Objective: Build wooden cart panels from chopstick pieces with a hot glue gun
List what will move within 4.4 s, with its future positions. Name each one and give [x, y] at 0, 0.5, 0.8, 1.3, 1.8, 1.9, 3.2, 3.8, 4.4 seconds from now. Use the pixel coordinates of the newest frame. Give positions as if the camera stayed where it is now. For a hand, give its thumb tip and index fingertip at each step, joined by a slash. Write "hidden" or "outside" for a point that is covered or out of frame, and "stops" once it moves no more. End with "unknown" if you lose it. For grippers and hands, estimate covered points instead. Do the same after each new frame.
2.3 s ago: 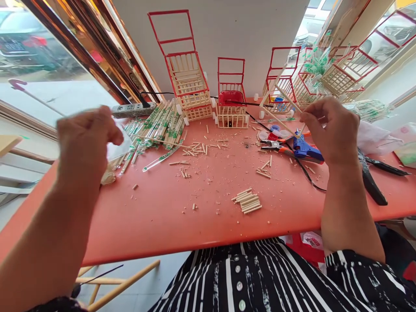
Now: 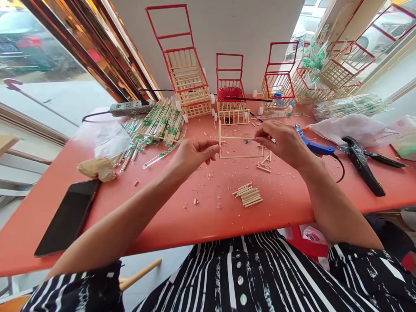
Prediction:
rectangular chopstick frame: [240, 147] [236, 145] [235, 146] [231, 147] [230, 147] [230, 147] [232, 148] [234, 148] [233, 145]
left hand: [223, 147]/[222, 146] [226, 145]/[222, 149] [224, 147]/[221, 150] [217, 144]/[214, 151] [216, 143]/[215, 150] [216, 143]/[215, 150] [221, 142]/[216, 149] [220, 144]/[216, 149] [218, 142]/[213, 147]
right hand: [255, 139]/[257, 141] [258, 126]/[258, 137] [246, 140]/[254, 145] [242, 145]/[250, 149] [244, 149]/[252, 153] [244, 149]/[252, 153] [243, 144]/[250, 150] [245, 142]/[252, 148] unknown

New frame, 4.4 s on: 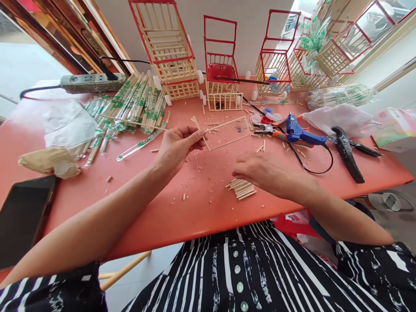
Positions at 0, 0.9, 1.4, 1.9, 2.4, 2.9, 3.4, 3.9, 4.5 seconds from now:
rectangular chopstick frame: [226, 133] [221, 133] [200, 106] [201, 107] [214, 123] [217, 133] stops
left hand: [209, 129]/[203, 135] [208, 130]/[203, 136] [180, 107]/[177, 115] [184, 111]/[180, 118] [196, 122]/[193, 128] [205, 130]/[204, 135] stops

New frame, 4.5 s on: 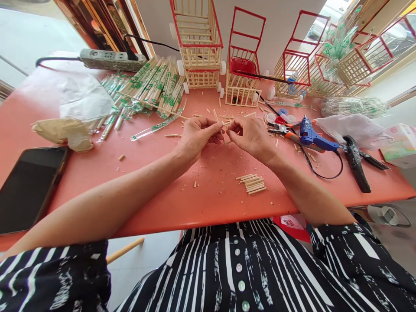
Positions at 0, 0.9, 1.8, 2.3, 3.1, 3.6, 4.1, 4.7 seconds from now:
short chopstick piece: [226, 125] [229, 119] [228, 129] [227, 127] [227, 111] [229, 117] stops
blue hot glue gun: [314, 138] [314, 138] [309, 136] [336, 125] [274, 117] [271, 119] stops
left hand: [226, 123]/[221, 128] [226, 123]/[219, 118] [234, 133]/[229, 130] [237, 131]/[228, 129] [234, 114]/[228, 121] [232, 119]/[229, 122] stops
right hand: [231, 132]/[228, 135] [231, 121]/[236, 125] [317, 145]/[316, 133] [333, 134]/[336, 126] [266, 125]/[261, 140] [263, 130]/[263, 142] [261, 130]/[267, 148] [261, 131]/[268, 150]

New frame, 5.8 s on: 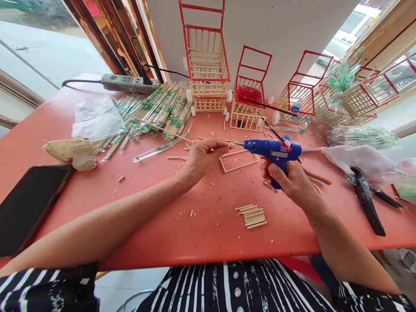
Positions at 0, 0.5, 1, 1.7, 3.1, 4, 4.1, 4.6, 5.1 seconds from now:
right hand: [267, 163]/[264, 175] [265, 164]/[269, 177] [263, 164]/[272, 180] [265, 165]/[272, 181] [262, 165]/[274, 181] [263, 165]/[274, 181] [262, 166]/[275, 183] [259, 167]/[274, 182] [266, 164]/[271, 178]

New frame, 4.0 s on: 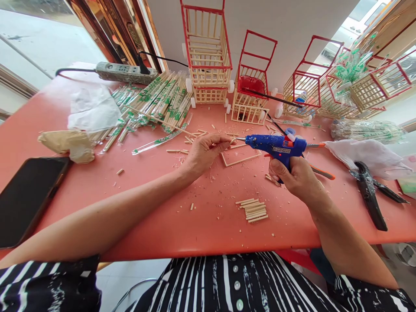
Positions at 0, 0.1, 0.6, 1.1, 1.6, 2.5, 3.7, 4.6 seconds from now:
short chopstick piece: [233, 140] [233, 141] [233, 141] [233, 140] [233, 140] [234, 141] [229, 140] [242, 111]
blue hot glue gun: [278, 146] [277, 147] [277, 146] [279, 146] [280, 146] [277, 147] [281, 149] [300, 144]
left hand: [232, 142]/[235, 146] [232, 143]/[236, 146] [232, 144]/[235, 147] [231, 144]/[235, 146] [233, 144]/[234, 145] [232, 145]/[236, 146] [232, 142]/[231, 141] [252, 110]/[242, 116]
right hand: [267, 158]/[277, 175] [265, 159]/[277, 177] [263, 160]/[277, 177] [269, 157]/[273, 172] [269, 158]/[276, 171] [266, 159]/[276, 175] [273, 162]/[269, 171] [283, 157]/[284, 165]

